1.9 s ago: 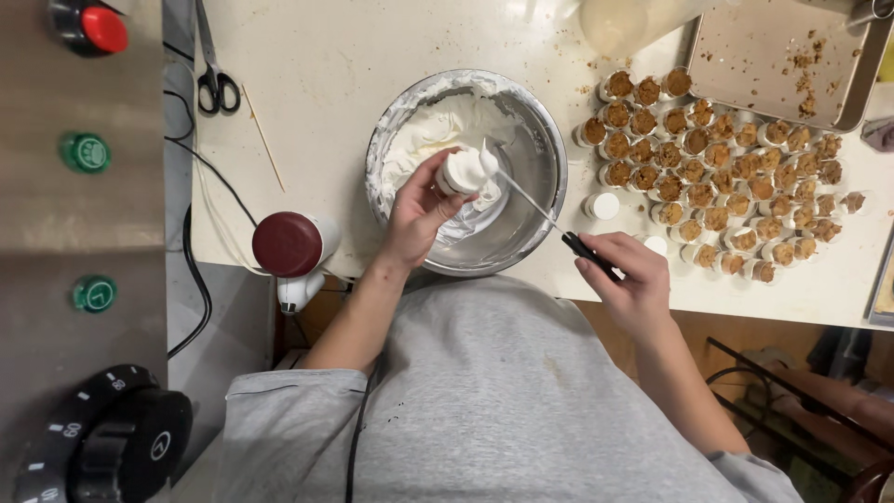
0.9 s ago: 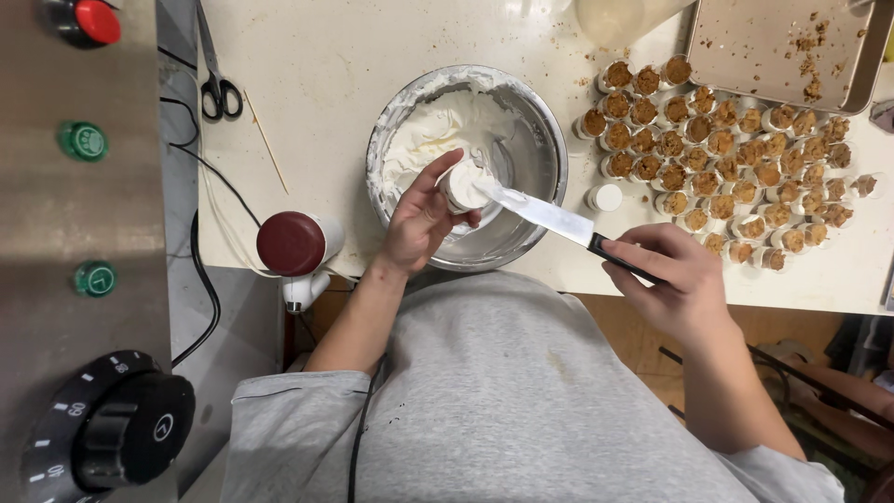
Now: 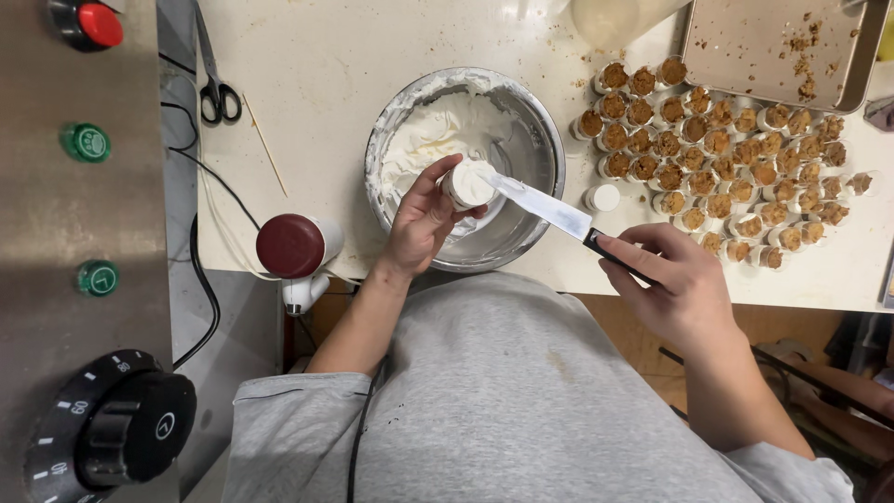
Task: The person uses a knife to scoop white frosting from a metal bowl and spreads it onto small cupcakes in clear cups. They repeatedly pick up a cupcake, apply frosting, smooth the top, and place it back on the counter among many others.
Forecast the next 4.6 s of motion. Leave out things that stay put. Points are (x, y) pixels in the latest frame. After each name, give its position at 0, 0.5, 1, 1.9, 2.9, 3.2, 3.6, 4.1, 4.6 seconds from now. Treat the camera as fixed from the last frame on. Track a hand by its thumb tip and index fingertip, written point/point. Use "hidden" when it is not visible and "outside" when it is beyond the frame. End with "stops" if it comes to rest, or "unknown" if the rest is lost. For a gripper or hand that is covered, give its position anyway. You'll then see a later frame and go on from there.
black-handled knife: (574, 226) (572, 227) (575, 227) (570, 237) (510, 206) (544, 213) (576, 217) (575, 230) (550, 207)
small cupcake in clear cup: (468, 186) (465, 182) (439, 166) (440, 165) (388, 160) (454, 170) (468, 182) (471, 189) (492, 177)
left hand: (446, 200)/(458, 157) (445, 196)/(454, 156) (416, 180)/(427, 144) (417, 174)/(434, 137) (367, 176)/(373, 141) (425, 178)/(444, 147) (439, 185)/(461, 155) (441, 196)/(464, 160) (486, 206)/(474, 164)
right hand: (607, 262)/(602, 238) (606, 264)/(600, 240) (609, 264)/(600, 242) (614, 257)/(596, 245) (541, 221)/(526, 209) (573, 249)/(571, 222) (606, 255)/(604, 234) (612, 269)/(609, 246) (573, 263)/(570, 231)

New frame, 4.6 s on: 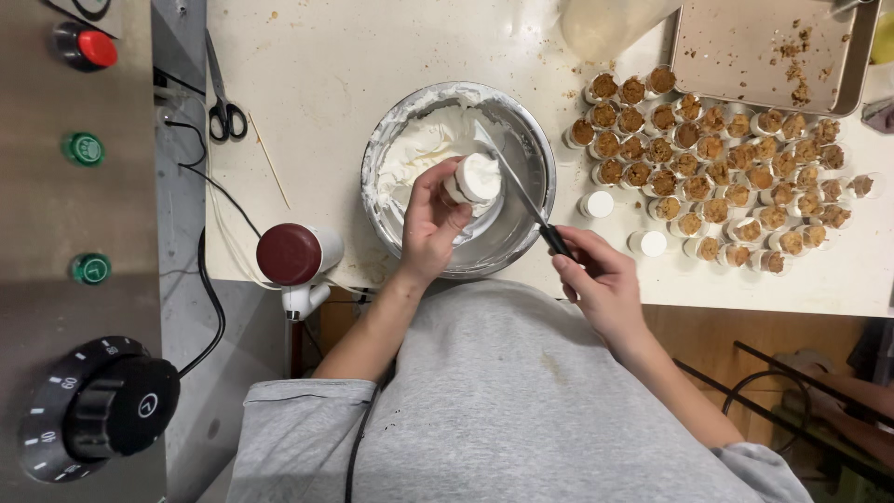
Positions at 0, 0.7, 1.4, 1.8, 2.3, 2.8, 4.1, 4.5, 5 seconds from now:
black-handled knife: (532, 208) (532, 225) (542, 215) (520, 212) (543, 223) (513, 220) (534, 231) (537, 239) (569, 231)
small cupcake in clear cup: (474, 180) (484, 180) (477, 189) (476, 200) (445, 186) (467, 204) (470, 215) (491, 225) (497, 219)
left hand: (469, 208)/(455, 168) (485, 205)/(475, 168) (466, 209)/(466, 167) (443, 187)/(485, 184) (416, 163)/(460, 191) (441, 173)/(471, 215) (441, 206)/(469, 193) (462, 215)/(489, 199) (467, 214)/(493, 196)
right hand: (556, 262)/(553, 231) (559, 265)/(545, 241) (565, 259)/(557, 232) (542, 255)/(546, 230) (570, 264)/(572, 238) (548, 254)/(540, 230) (552, 272)/(555, 246) (557, 282)/(561, 260) (584, 278)/(592, 255)

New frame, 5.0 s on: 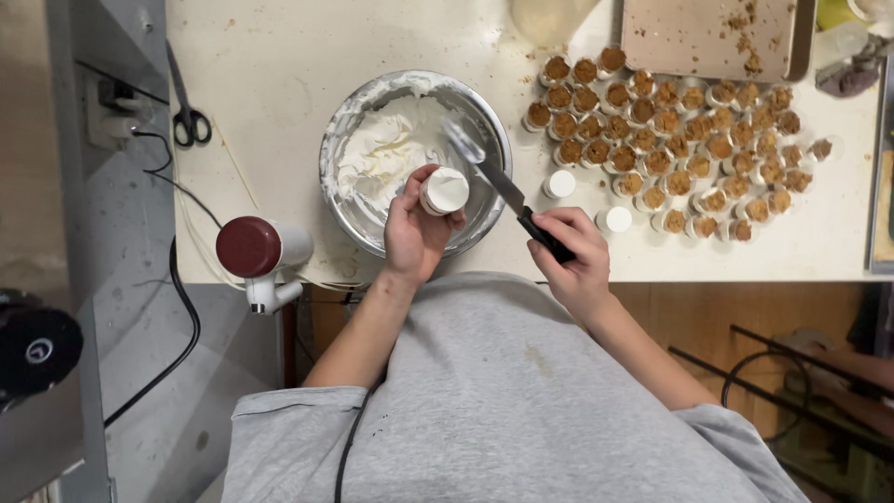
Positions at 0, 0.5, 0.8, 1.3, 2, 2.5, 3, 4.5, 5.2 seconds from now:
black-handled knife: (511, 196) (503, 198) (554, 229) (555, 186) (542, 201) (554, 190) (548, 215) (531, 187) (503, 192)
small cupcake in clear cup: (444, 191) (393, 191) (403, 189) (497, 189) (495, 179) (499, 176) (501, 196) (475, 192) (466, 183)
left hand: (413, 188)/(438, 169) (367, 204)/(379, 176) (378, 201)/(390, 176) (468, 179)/(490, 169) (475, 190)/(474, 161) (472, 178)/(484, 161) (472, 167)/(518, 197) (444, 179)/(470, 175) (441, 186)/(453, 164)
right hand: (531, 242)/(534, 217) (526, 225)/(514, 207) (585, 259)/(572, 245) (590, 234)/(582, 207) (575, 241)/(563, 212) (596, 238)/(579, 212) (587, 242)/(584, 226) (570, 223)/(553, 202) (529, 234)/(528, 210)

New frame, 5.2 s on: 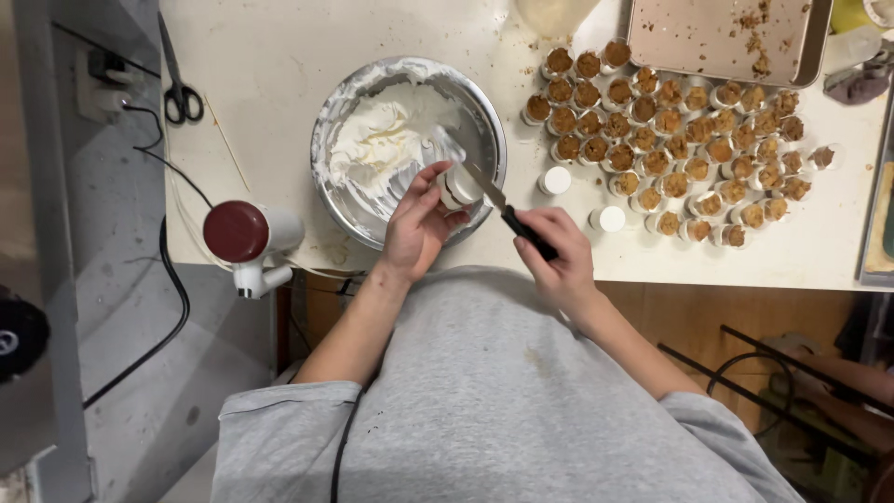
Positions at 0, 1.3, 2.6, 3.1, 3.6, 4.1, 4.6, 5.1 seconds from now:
black-handled knife: (496, 197) (564, 248) (468, 210) (509, 180) (485, 194) (542, 156) (527, 135) (486, 126)
small cupcake in clear cup: (460, 186) (401, 143) (457, 159) (443, 196) (438, 189) (450, 197) (472, 221) (473, 251)
left hand: (434, 188)/(447, 166) (372, 150)/(391, 127) (436, 169)/(440, 145) (408, 154)/(460, 181) (408, 149)/(453, 176) (423, 156)/(465, 179) (465, 181)/(490, 222) (484, 225)/(489, 250)
right hand: (521, 240)/(520, 216) (587, 282)/(581, 261) (511, 257)/(498, 231) (542, 226)/(526, 205) (518, 240)/(505, 218) (527, 221)/(533, 191) (475, 250)/(511, 162) (498, 255)/(494, 153)

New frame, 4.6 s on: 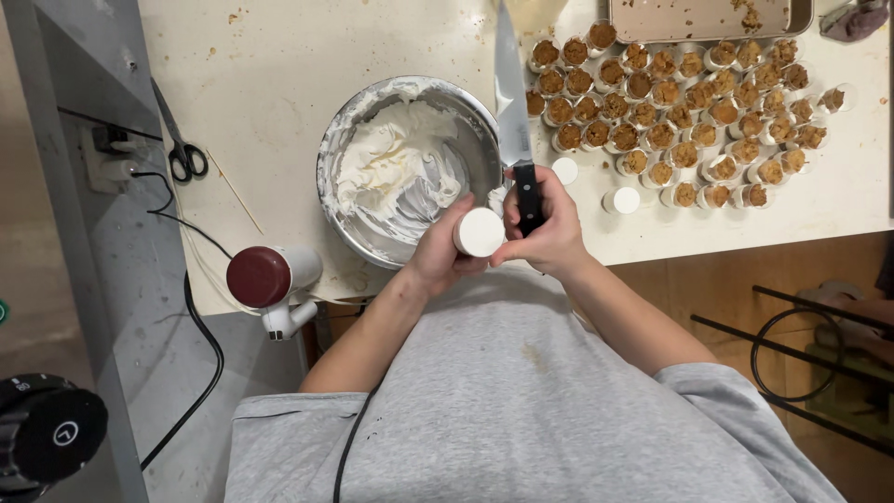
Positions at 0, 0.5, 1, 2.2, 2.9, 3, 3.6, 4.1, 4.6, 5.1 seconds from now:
black-handled knife: (518, 140) (478, 138) (566, 73) (774, 174) (771, 176) (764, 175) (613, 175) (578, 199) (486, 136) (508, 146)
small cupcake in clear cup: (479, 232) (485, 260) (506, 235) (599, 190) stops
small cupcake in clear cup: (567, 138) (567, 138) (567, 138) (567, 138) (573, 131) (574, 131) (569, 166) (430, 170) (459, 201) (394, 183)
left hand: (467, 194)/(497, 229) (493, 232)/(502, 256) (487, 201)/(513, 228) (578, 207)/(578, 173) (580, 148)/(559, 130) (579, 150)/(558, 126) (588, 188)/(563, 150) (458, 186)/(423, 152) (483, 223)/(449, 185) (421, 197)/(386, 165)
right hand: (487, 260)/(507, 168) (511, 260)/(490, 161) (524, 165)/(550, 110) (762, 210)/(727, 220) (758, 207)/(726, 217) (757, 206)/(723, 216) (635, 222)/(632, 180) (583, 255)/(590, 199) (477, 206)/(486, 194) (517, 184)/(503, 184)

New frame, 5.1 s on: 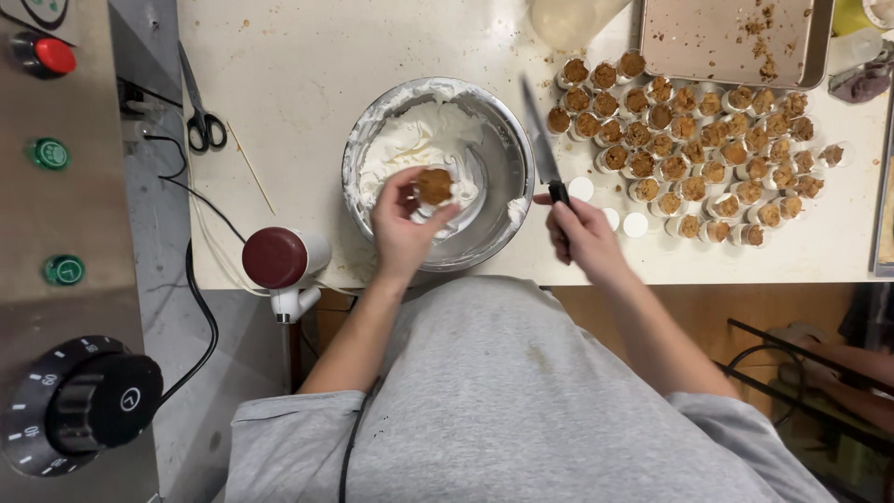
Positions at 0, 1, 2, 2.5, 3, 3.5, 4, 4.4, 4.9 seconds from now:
black-handled knife: (548, 168) (542, 187) (542, 223) (542, 212) (541, 220) (523, 170) (455, 165) (521, 192) (529, 195)
small cupcake in clear cup: (433, 189) (382, 188) (455, 188) (448, 186) (449, 188) (393, 169) (372, 174) (404, 169) (425, 176)
left hand: (457, 206)/(426, 169) (403, 205)/(373, 172) (472, 209)/(452, 166) (466, 209)/(446, 165) (464, 212)/(446, 164) (410, 185)/(383, 154) (369, 188)/(358, 159) (383, 173)/(398, 153) (425, 192)/(410, 158)
right hand: (552, 206)/(535, 203) (567, 179)/(587, 188) (573, 258)/(562, 235) (578, 250)/(564, 224) (590, 247)/(564, 225) (548, 199)/(544, 179) (482, 179)/(473, 171) (557, 217)/(542, 200) (565, 226)/(547, 206)

